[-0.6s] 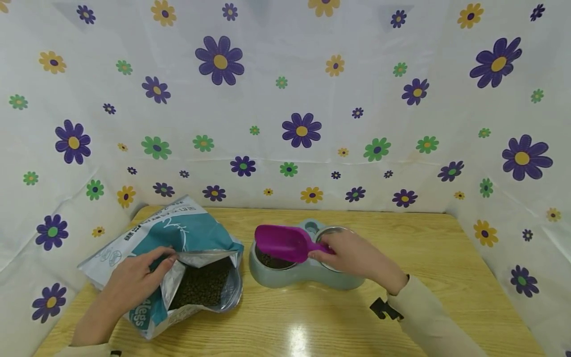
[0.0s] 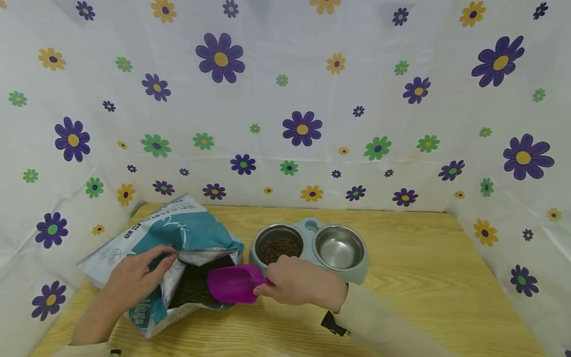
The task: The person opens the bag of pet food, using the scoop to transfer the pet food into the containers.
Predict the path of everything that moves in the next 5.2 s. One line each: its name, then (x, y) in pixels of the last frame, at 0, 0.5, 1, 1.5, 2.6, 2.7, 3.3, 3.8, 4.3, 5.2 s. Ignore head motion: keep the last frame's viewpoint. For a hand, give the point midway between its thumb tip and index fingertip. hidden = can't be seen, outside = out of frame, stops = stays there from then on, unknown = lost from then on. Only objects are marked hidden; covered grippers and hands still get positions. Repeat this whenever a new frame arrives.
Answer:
magenta plastic scoop: (243, 285) (237, 288) (238, 290) (243, 292) (288, 269) (297, 266) (362, 249) (368, 245) stops
right hand: (259, 287) (245, 287) (252, 287) (266, 293) (305, 280) (314, 278) (365, 265) (370, 261) stops

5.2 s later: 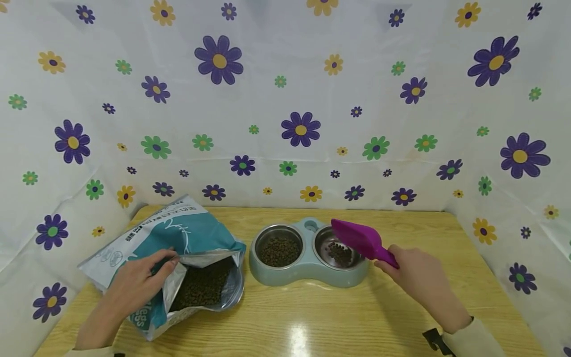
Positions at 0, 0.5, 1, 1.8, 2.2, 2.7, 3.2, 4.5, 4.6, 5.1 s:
magenta plastic scoop: (365, 242) (332, 263) (279, 280) (244, 286) (239, 288) (236, 289) (238, 293) (276, 259) (288, 253) (352, 241)
right hand: (369, 262) (343, 279) (299, 288) (256, 287) (253, 283) (256, 289) (262, 295) (296, 272) (307, 269) (359, 255)

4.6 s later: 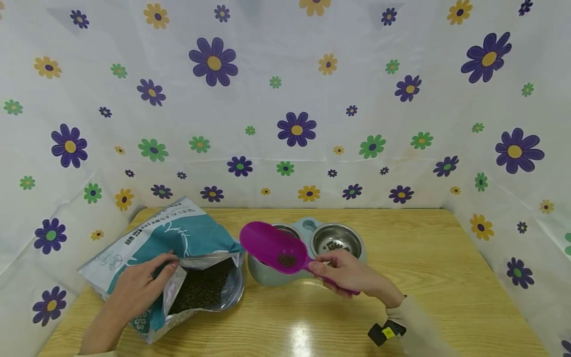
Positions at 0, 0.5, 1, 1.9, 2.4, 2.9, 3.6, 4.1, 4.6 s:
magenta plastic scoop: (285, 253) (350, 240) (360, 240) (361, 241) (364, 234) (328, 262) (253, 288) (240, 286) (232, 290)
right hand: (305, 268) (356, 253) (369, 252) (367, 253) (370, 252) (339, 277) (274, 294) (251, 297) (247, 294)

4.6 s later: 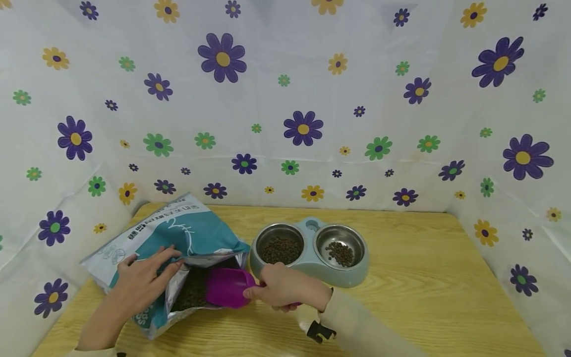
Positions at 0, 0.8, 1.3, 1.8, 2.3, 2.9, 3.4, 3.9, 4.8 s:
magenta plastic scoop: (236, 289) (228, 289) (237, 289) (246, 293) (254, 291) (272, 276) (320, 253) (355, 251) (366, 246)
right hand: (250, 292) (241, 291) (256, 294) (267, 298) (272, 296) (290, 285) (334, 267) (360, 266) (368, 261)

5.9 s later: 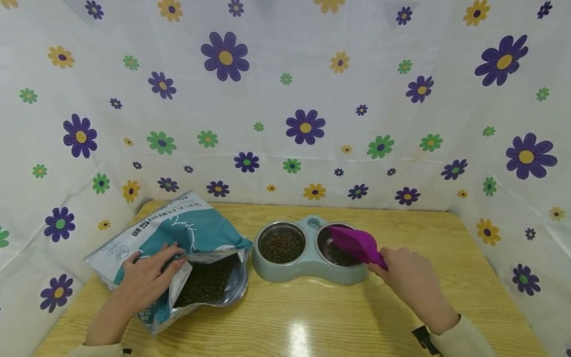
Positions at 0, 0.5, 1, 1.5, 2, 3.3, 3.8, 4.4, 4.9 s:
magenta plastic scoop: (360, 246) (370, 243) (369, 250) (320, 283) (270, 290) (235, 283) (235, 286) (249, 293) (261, 283)
right hand: (363, 264) (372, 263) (369, 268) (333, 297) (288, 300) (247, 288) (254, 294) (267, 301) (278, 294)

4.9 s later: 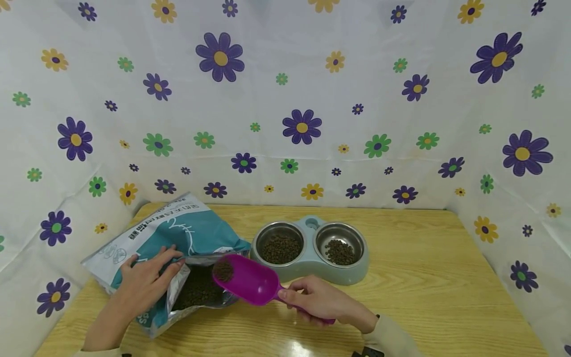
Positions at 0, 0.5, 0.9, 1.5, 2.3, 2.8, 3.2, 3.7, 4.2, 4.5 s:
magenta plastic scoop: (259, 284) (266, 279) (270, 273) (299, 260) (353, 247) (359, 243) (360, 242) (361, 243) (362, 243) (368, 242)
right hand: (276, 295) (283, 290) (286, 287) (312, 277) (354, 262) (363, 257) (365, 256) (364, 259) (365, 260) (370, 260)

